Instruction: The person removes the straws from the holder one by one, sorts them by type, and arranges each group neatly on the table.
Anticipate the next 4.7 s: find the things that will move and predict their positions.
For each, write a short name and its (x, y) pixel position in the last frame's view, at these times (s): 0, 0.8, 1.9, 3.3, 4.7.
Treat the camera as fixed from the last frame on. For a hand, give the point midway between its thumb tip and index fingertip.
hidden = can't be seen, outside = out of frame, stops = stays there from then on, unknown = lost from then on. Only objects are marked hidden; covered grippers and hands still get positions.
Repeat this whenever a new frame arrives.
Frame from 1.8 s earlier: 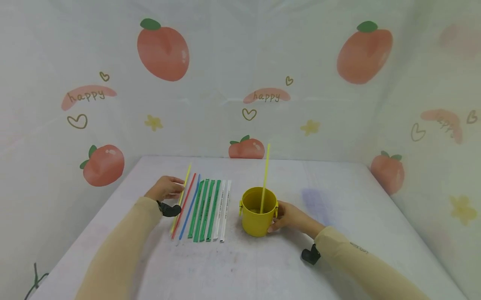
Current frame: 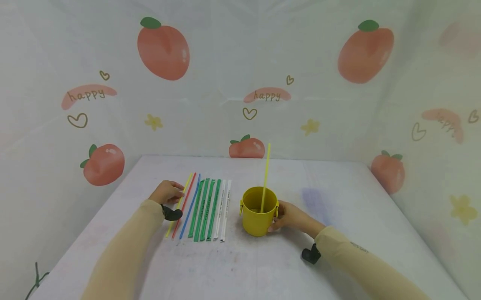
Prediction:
left hand: (180, 194) (180, 194) (178, 189) (251, 172) (265, 176)

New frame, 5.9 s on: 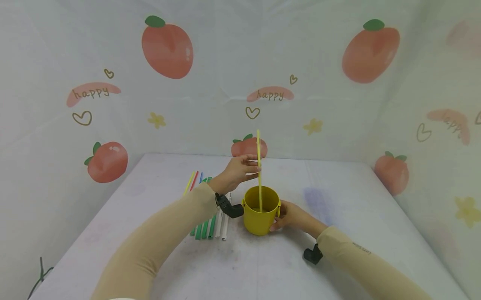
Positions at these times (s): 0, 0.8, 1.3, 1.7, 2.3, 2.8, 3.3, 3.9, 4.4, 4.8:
yellow straw: (260, 173) (238, 153) (209, 161) (191, 175) (181, 189) (175, 199) (175, 203) stops
left hand: (259, 163) (230, 135) (202, 145) (189, 160) (179, 176) (176, 188) (176, 190) stops

